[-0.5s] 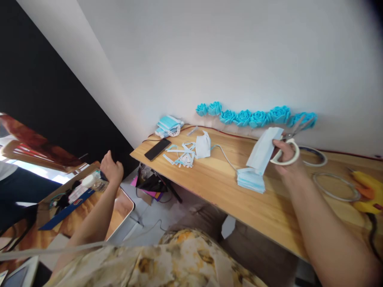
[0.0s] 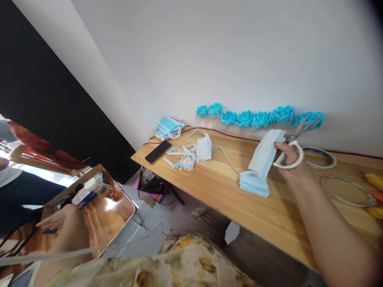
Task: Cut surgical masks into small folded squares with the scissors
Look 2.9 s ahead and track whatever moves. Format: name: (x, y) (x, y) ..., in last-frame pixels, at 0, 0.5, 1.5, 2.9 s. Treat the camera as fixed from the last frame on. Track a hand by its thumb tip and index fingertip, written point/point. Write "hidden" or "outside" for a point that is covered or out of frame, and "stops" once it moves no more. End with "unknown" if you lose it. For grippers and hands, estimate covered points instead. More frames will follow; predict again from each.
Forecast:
right hand: (274, 143)/(286, 143) (274, 143)/(283, 140) (273, 144)/(282, 141) (270, 146)/(278, 139)

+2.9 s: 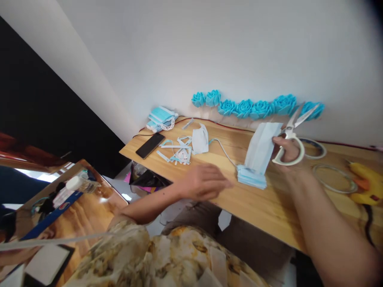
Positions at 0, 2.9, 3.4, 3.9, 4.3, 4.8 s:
white pleated mask sheet: (262, 147) (263, 141) (248, 134) (246, 132) (245, 135) (240, 129)
white-handled scissors: (291, 135) (314, 130) (294, 124) (277, 131) (276, 135) (278, 132)
right hand: (271, 137)/(278, 129) (280, 132)/(277, 121) (267, 133)/(279, 122) (255, 139)/(264, 127) (255, 139)/(263, 127) (255, 139)/(260, 127)

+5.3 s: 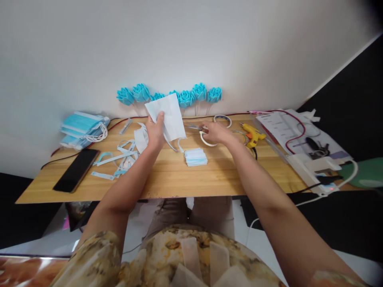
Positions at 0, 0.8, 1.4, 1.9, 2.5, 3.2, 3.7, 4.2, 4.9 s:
white pleated mask sheet: (167, 116) (169, 117) (177, 119) (180, 123) (181, 122) (181, 122) (185, 123) (176, 117) (180, 119)
white-handled scissors: (203, 132) (218, 136) stops
left hand: (163, 110)/(160, 110) (165, 111)/(162, 111) (167, 112)/(165, 116) (165, 111)/(162, 119) (161, 110)/(164, 121) (161, 110)/(163, 120) (173, 115)/(172, 116) (163, 111)/(164, 113) (174, 117)/(166, 107)
right hand: (203, 136)/(200, 128) (182, 136)/(179, 130) (191, 104)/(194, 117) (198, 107)/(198, 119) (196, 107)/(198, 120) (196, 106)/(199, 120) (194, 107)/(195, 116) (181, 118)/(184, 114) (180, 118)/(184, 111)

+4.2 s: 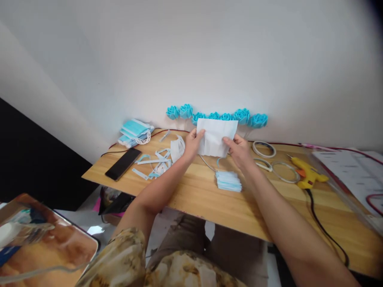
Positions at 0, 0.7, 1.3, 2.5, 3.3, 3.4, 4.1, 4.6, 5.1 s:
white pleated mask sheet: (215, 137) (219, 140) (221, 137) (216, 141) (216, 143) (217, 142) (219, 145) (216, 142) (216, 142)
left hand: (205, 130)/(204, 131) (212, 137)/(205, 126) (212, 137)/(211, 128) (216, 138)/(209, 128) (217, 140)/(213, 127) (220, 142)/(214, 128) (220, 143)/(213, 127) (217, 142)/(210, 128) (217, 142)/(209, 129)

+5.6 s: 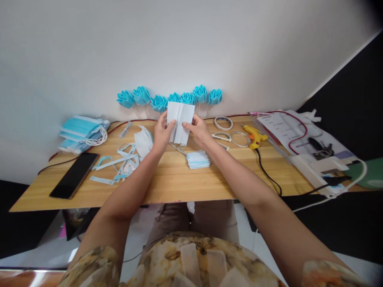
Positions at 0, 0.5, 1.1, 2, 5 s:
white pleated mask sheet: (180, 123) (179, 125) (183, 124) (187, 125) (195, 133)
left hand: (177, 120)/(171, 111) (181, 123)/(171, 111) (181, 124)/(176, 118) (188, 130)/(184, 130) unknown
right hand: (181, 124)/(182, 115) (181, 123)/(181, 115) (183, 121)/(184, 116) (182, 119)/(184, 119) (194, 127)/(196, 126)

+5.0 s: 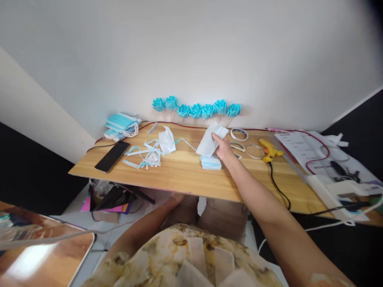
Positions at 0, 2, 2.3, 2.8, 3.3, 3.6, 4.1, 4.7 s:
white pleated mask sheet: (211, 139) (216, 136) (221, 133) (237, 128) (236, 131) (238, 129) (227, 134) (229, 126)
blue and white trimmed mask sheet: (166, 141) (166, 141) (166, 141) (166, 141) (168, 144) (175, 125) (201, 139) (203, 125)
right hand: (211, 133)/(213, 133) (219, 128)/(220, 128) (224, 126)/(224, 126) (237, 122)/(235, 123) (235, 124)/(236, 124) (237, 122)/(237, 124) (228, 128)/(224, 125) (231, 120)/(231, 121)

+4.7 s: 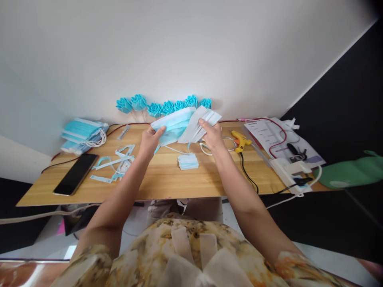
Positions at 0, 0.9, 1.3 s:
white pleated mask sheet: (199, 124) (210, 128) (200, 113)
blue and white trimmed mask sheet: (174, 126) (165, 130) (164, 139)
left hand: (166, 127)/(165, 126) (151, 125)/(151, 125) (182, 146)/(181, 122)
right hand: (200, 118)/(201, 118) (210, 123)/(213, 122) (198, 105)/(199, 102)

